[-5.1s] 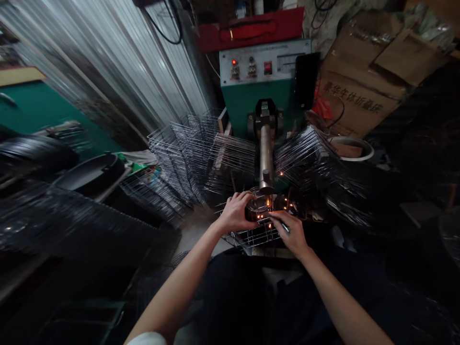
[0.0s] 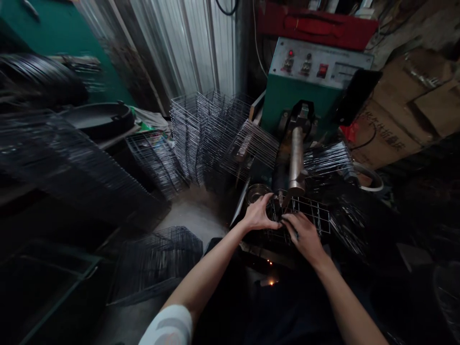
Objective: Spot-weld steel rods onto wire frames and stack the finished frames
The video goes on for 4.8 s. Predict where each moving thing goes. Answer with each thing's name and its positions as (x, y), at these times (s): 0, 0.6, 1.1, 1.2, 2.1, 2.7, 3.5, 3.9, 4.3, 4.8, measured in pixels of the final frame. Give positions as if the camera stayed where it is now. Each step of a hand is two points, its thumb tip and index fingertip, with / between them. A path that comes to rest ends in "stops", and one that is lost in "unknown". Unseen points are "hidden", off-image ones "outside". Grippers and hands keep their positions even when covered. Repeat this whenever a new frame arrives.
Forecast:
wire basket frame: (298, 218) (293, 213) (290, 211) (289, 211) (285, 214) (265, 221) (300, 242) (303, 239) (302, 233) (303, 230)
bunch of short steel rods: (290, 226) (291, 214) (295, 213) (295, 214) (313, 246) (308, 266) (288, 244) (290, 241) (293, 244) (294, 240)
left hand: (280, 226)/(274, 194) (279, 219)/(271, 188) (277, 216)/(270, 185) (278, 216)/(271, 186) (261, 231)/(258, 204) (238, 235)/(236, 202) (278, 251)/(276, 212) (281, 249)/(277, 210) (281, 243)/(276, 206) (283, 239)/(276, 203)
right hand: (286, 223)/(279, 219) (288, 213)/(286, 209) (289, 209)/(289, 212) (289, 209)/(289, 212) (306, 242)/(312, 241) (300, 280)/(288, 254) (289, 255)/(277, 242) (291, 250)/(279, 239) (290, 243)/(279, 236) (291, 236)/(281, 232)

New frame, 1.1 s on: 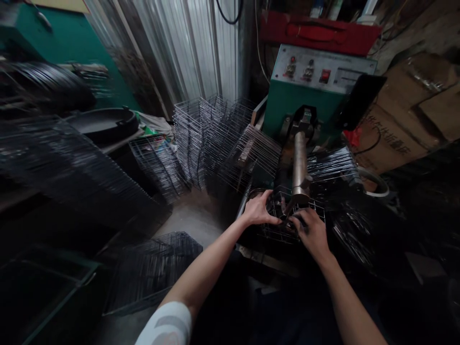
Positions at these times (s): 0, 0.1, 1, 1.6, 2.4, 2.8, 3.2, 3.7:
wire basket frame: (293, 218) (293, 218) (288, 220) (267, 228) (305, 251) (308, 249) (307, 241) (307, 239)
bunch of short steel rods: (299, 220) (299, 222) (318, 256) (314, 281) (292, 253) (294, 251) (297, 254) (298, 250)
left hand: (280, 223)/(273, 191) (281, 223)/(274, 191) (264, 237)/(260, 209) (240, 242)/(238, 207) (281, 260)/(279, 219) (284, 258)/(281, 217) (284, 252)/(279, 212) (286, 247)/(279, 209)
right hand: (293, 216)/(293, 219) (293, 216)/(292, 219) (311, 252)/(317, 251) (307, 297)/(292, 266) (293, 265)/(281, 251) (295, 260)/(282, 248) (294, 252)/(282, 245) (295, 245)/(284, 241)

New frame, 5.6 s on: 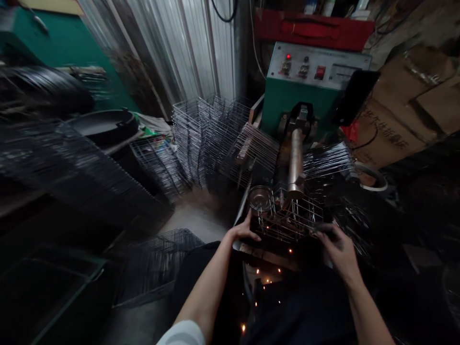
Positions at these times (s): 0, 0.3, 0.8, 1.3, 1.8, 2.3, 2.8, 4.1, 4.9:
wire basket frame: (289, 218) (291, 217) (270, 212) (290, 246) (299, 243) (305, 237) (303, 231) (294, 222) (297, 215)
bunch of short steel rods: (323, 228) (334, 254) (320, 254) (289, 265) (298, 262) (294, 248) (294, 241) (293, 222) (297, 217)
left hand: (262, 238)/(252, 204) (266, 239)/(260, 210) (250, 232)/(239, 207) (269, 261)/(268, 219) (281, 256)/(274, 215) (283, 250)/(280, 211) (283, 240)/(279, 205) (281, 226)/(275, 194) (283, 218)/(276, 189)
right hand: (317, 231)/(317, 229) (330, 252)/(330, 247) (321, 269)/(315, 255) (286, 265)/(278, 263) (300, 266)/(288, 257) (295, 252)/(283, 241) (293, 241)/(281, 232) (289, 222)/(289, 214) (293, 214)/(295, 201)

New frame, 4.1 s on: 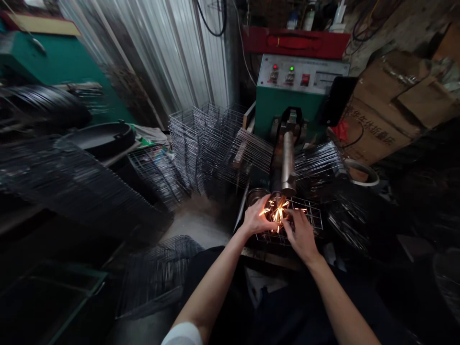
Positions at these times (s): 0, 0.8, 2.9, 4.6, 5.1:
wire basket frame: (290, 219) (293, 213) (283, 204) (283, 204) (287, 215)
right hand: (285, 219)/(284, 212) (288, 212)/(289, 199) unknown

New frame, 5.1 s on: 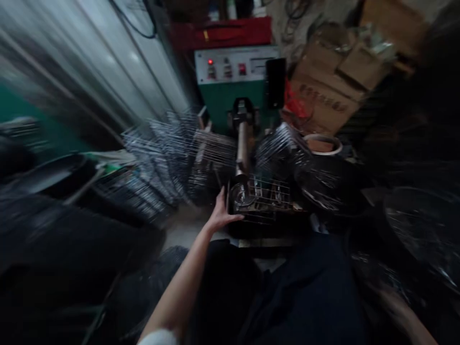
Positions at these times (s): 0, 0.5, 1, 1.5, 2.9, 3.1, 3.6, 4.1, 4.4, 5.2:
wire basket frame: (260, 199) (264, 201) (266, 223) (257, 218) (252, 208) (248, 203) (248, 198) (250, 197) (256, 225) (255, 220)
bunch of short steel rods: hidden hidden (290, 230) (260, 224) (255, 211) (254, 204) (256, 197) (272, 212) (283, 224) (258, 223)
left hand: (241, 216)/(223, 187) (246, 209)/(244, 180) (246, 242)/(237, 208) (239, 241)/(226, 208) (235, 225)/(223, 199) (233, 218)/(223, 194) (232, 208)/(224, 186) (232, 220)/(226, 196) (232, 241)/(230, 210) (247, 232)/(236, 200)

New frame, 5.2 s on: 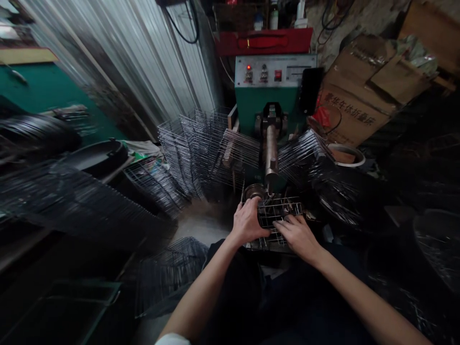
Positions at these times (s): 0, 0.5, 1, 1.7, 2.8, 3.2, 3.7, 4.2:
wire basket frame: (275, 222) (274, 218) (271, 210) (269, 200) (274, 222) (272, 231) (275, 217) (272, 213)
bunch of short steel rods: (282, 224) (279, 223) (278, 213) (281, 202) (322, 237) (281, 237) (282, 221) (278, 214)
left hand: (269, 232)/(262, 199) (268, 227)/(259, 198) (269, 219)/(259, 192) (266, 202)/(257, 176) (251, 240)/(247, 207) (269, 241)/(267, 200) (271, 228)/(266, 191) (269, 220)/(263, 188)
right hand: (283, 230)/(272, 224) (279, 226)/(269, 221) (278, 217)/(270, 212) (276, 198)/(278, 198) (323, 233)/(321, 230) (278, 238)/(274, 236) (286, 227)/(273, 220) (282, 219)/(270, 213)

